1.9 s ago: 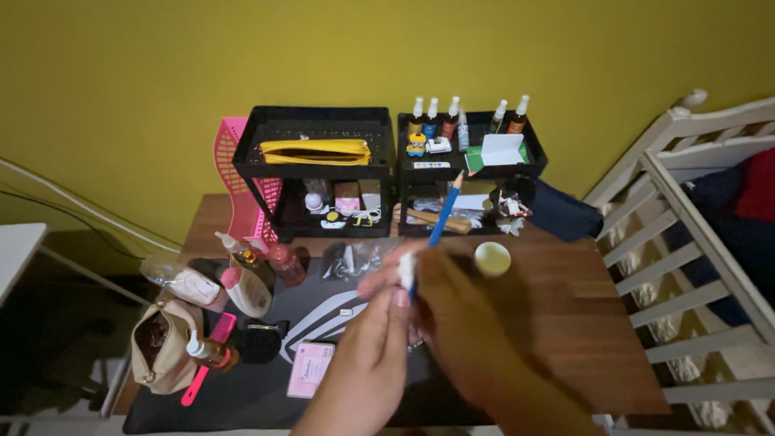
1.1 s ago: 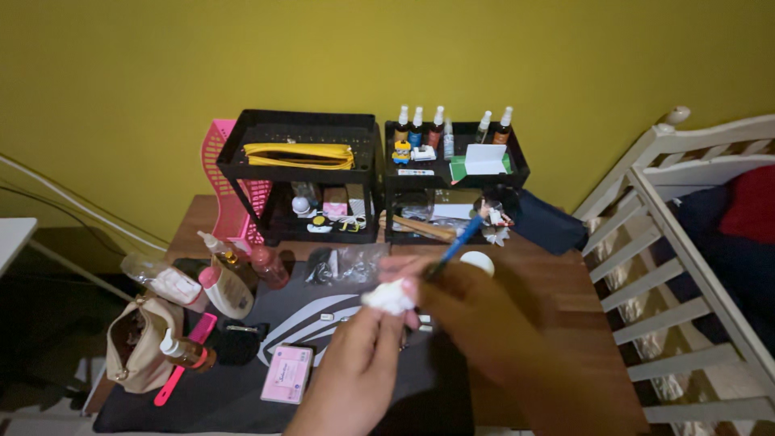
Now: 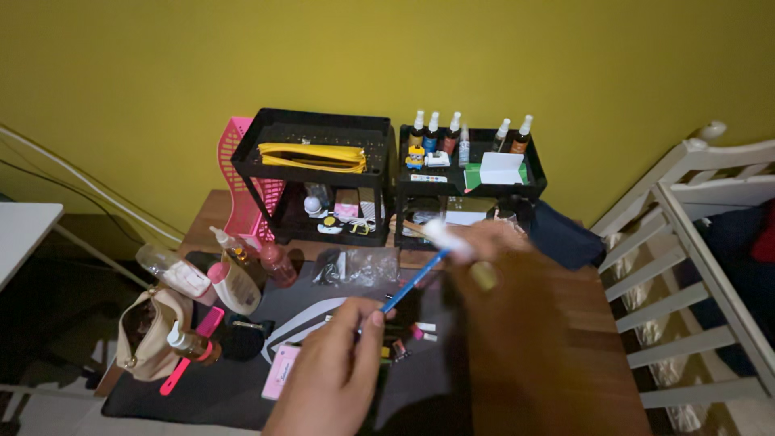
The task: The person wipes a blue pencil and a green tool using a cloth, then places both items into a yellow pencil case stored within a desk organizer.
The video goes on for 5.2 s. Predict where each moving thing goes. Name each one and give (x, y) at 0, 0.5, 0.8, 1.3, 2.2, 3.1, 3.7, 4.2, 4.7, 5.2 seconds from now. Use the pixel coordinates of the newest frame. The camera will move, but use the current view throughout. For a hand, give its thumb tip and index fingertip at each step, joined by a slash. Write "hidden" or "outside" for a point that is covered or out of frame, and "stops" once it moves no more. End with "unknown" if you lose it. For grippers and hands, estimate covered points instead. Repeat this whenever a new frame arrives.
blue pencil: (412, 285) (403, 309) (423, 288) (408, 310) (388, 310) (381, 308) (368, 316) (342, 315) (297, 288) (267, 308)
small white cloth: (446, 237) (423, 277) (408, 304) (493, 243) (412, 272) (400, 265) (373, 292) (364, 258) (250, 304) (274, 263)
left hand: (380, 322)/(380, 320) (411, 320)/(392, 317) (400, 310)/(389, 303) (388, 329)/(376, 325) (359, 339)/(371, 341) (361, 338)/(364, 335) (351, 343)/(356, 344) (321, 339)/(330, 350) (258, 322)/(271, 302) (239, 337)/(253, 333)
right hand: (449, 272)/(461, 267) (387, 345)/(382, 322) (414, 307)/(398, 305) (489, 256)/(482, 256) (420, 296)/(417, 279) (407, 290)/(404, 276) (388, 308)/(377, 287) (369, 289)/(364, 269) (274, 327)/(260, 297) (272, 294)/(270, 265)

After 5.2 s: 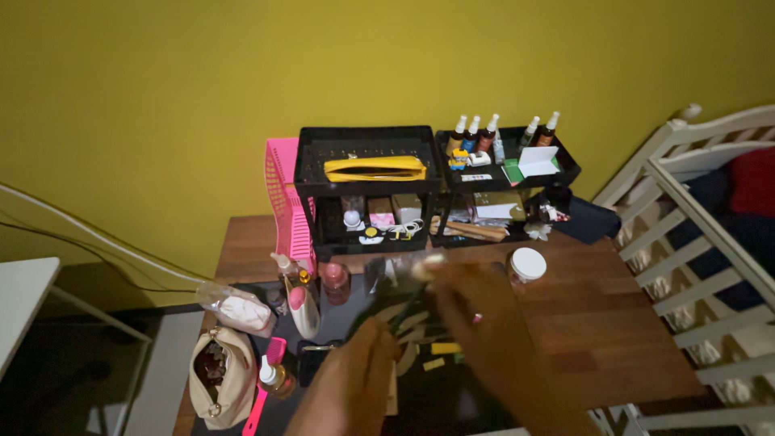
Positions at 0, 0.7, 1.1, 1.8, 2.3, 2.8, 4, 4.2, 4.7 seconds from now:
blue pencil: (400, 315) (401, 323) (395, 315) (396, 312) (410, 292) (419, 290) (429, 314) (423, 309) (413, 306)
small white cloth: (427, 266) (395, 318) (389, 323) (438, 263) (390, 311) (400, 316) (472, 272) (442, 282) (413, 322)
left hand: (385, 347)/(389, 342) (372, 362)/(386, 342) (368, 349)/(377, 338) (368, 351)/(378, 348) (373, 343)/(375, 330) (381, 345)/(384, 327) (398, 364)/(406, 336) (400, 362)/(401, 329) (395, 354)/(391, 338)
right hand: (432, 295)/(424, 269) (420, 325)/(410, 316) (414, 325)/(408, 306) (446, 269)/(436, 257) (408, 325)/(404, 301) (417, 326)/(397, 298) (463, 291)/(453, 284) (460, 299)/(441, 301) (455, 308)/(427, 321)

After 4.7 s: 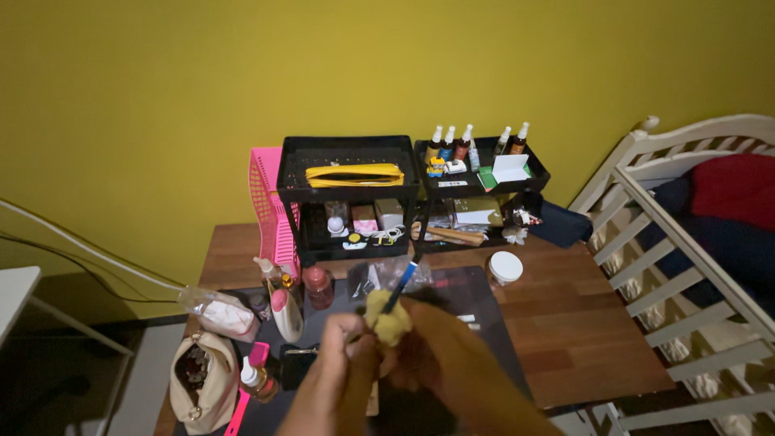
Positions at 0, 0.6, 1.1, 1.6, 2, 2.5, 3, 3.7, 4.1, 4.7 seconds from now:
blue pencil: (390, 305) (403, 309) (412, 300) (408, 298) (359, 305) (353, 224) (329, 203) (352, 196) (368, 191) (387, 170)
small white cloth: (387, 317) (422, 267) (401, 307) (400, 313) (377, 301) (398, 216) (389, 190) (378, 184) (380, 183) (444, 152)
left hand: (373, 352)/(369, 337) (376, 353)/(376, 346) (384, 350)/(399, 357) (388, 351)/(392, 330) (360, 311)/(361, 309) (308, 247)/(313, 228) (279, 217)/(282, 207) (322, 173)/(325, 252) (353, 161)/(350, 247) (338, 186)/(335, 184)
right hand: (427, 302)/(401, 317) (427, 284)/(412, 282) (415, 317)/(400, 313) (412, 307)/(396, 313) (393, 300)/(387, 291) (406, 233)/(402, 212) (389, 205)/(385, 182) (397, 191)/(388, 170) (400, 188)/(395, 167) (436, 159)/(436, 145)

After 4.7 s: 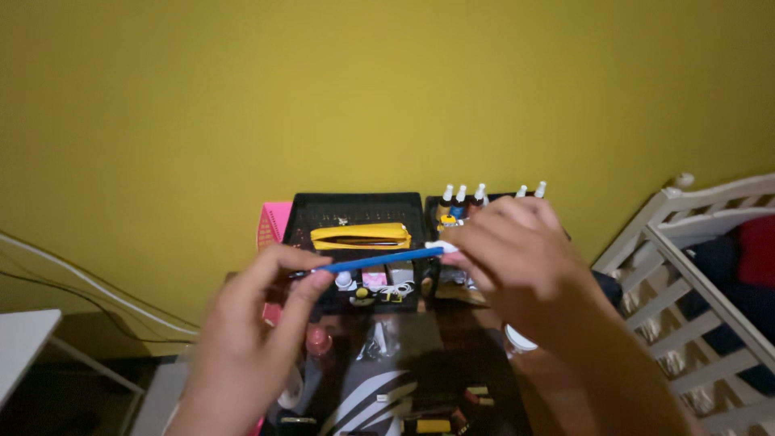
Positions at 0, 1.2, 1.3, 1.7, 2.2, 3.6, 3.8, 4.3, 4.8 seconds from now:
blue pencil: (381, 259) (397, 263) (398, 263) (395, 263) (396, 278) (273, 312) (251, 330) (368, 291) (373, 254)
small white cloth: (442, 248) (445, 252) (435, 251) (435, 249) (409, 268) (412, 344) (442, 297) (397, 271) (468, 219)
left hand: (327, 277)/(325, 274) (343, 283)/(340, 277) (360, 289)/(358, 278) (363, 276)/(356, 255) (376, 282)/(371, 293) (178, 293)/(201, 288) (197, 293)/(218, 284) (376, 307)/(376, 291) (343, 287)/(344, 282)
right hand: (433, 255)/(434, 240) (438, 266)/(440, 248) (434, 263)/(433, 242) (435, 265)/(437, 241) (426, 281)/(421, 259) (419, 352)/(417, 339) (440, 320)/(432, 303) (390, 287)/(387, 257) (461, 231)/(463, 217)

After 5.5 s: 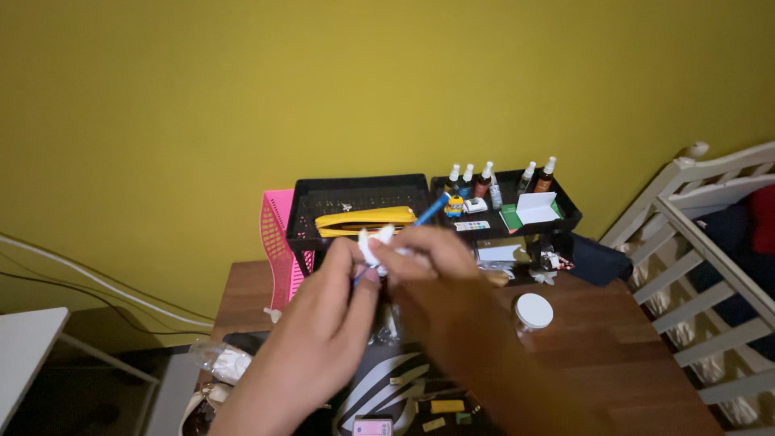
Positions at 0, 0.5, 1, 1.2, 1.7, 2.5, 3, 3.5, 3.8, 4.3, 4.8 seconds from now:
blue pencil: (406, 230) (385, 243) (396, 235) (401, 221) (395, 226) (401, 222) (386, 237) (363, 195) (360, 191) (377, 219) (387, 242)
small white cloth: (377, 245) (404, 203) (421, 183) (375, 231) (418, 172) (423, 171) (375, 227) (389, 146) (367, 162) (432, 182) hidden
left hand: (373, 276)/(366, 273) (365, 275)/(372, 280) (362, 260)/(384, 277) (362, 253)/(384, 269) (362, 246)/(383, 266) (372, 240)/(388, 267) (371, 256)/(371, 249) (330, 204)/(348, 226) (340, 188)/(350, 215) (357, 227)/(358, 234) (370, 244)/(369, 243)
right hand: (399, 266)/(392, 247) (420, 235)/(412, 214) (436, 212)/(428, 194) (396, 251)/(387, 231) (426, 204)/(414, 194) (438, 197)/(430, 178) (408, 249)/(396, 230) (405, 175)/(394, 159) (390, 183)/(379, 162) (441, 187)/(438, 180) (413, 241)/(414, 232)

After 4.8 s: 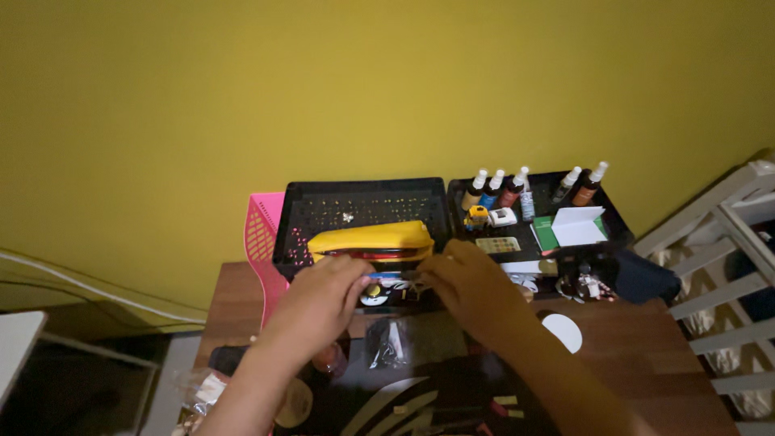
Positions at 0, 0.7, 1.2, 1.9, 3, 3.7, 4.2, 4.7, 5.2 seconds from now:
blue pencil: (390, 275) (364, 254) hidden hidden hidden hidden hidden hidden hidden
small white cloth: hidden hidden hidden hidden (481, 347) (614, 332) (660, 330) outside outside
thin green tool: hidden hidden hidden hidden (468, 371) (556, 380) (563, 395) (548, 370) (512, 359)
left hand: (367, 282)/(366, 278) (326, 294)/(320, 265) (328, 325)/(322, 294) (397, 408)/(394, 386) (458, 393)/(441, 381) outside/(512, 422) outside outside outside/(361, 432)
right hand: (424, 280)/(426, 268) (397, 259)/(398, 258) (429, 269)/(435, 261) (482, 382)/(483, 371) (490, 349)/(487, 338) (618, 350)/(615, 337) (648, 372)/(653, 344) outside/(570, 428) outside

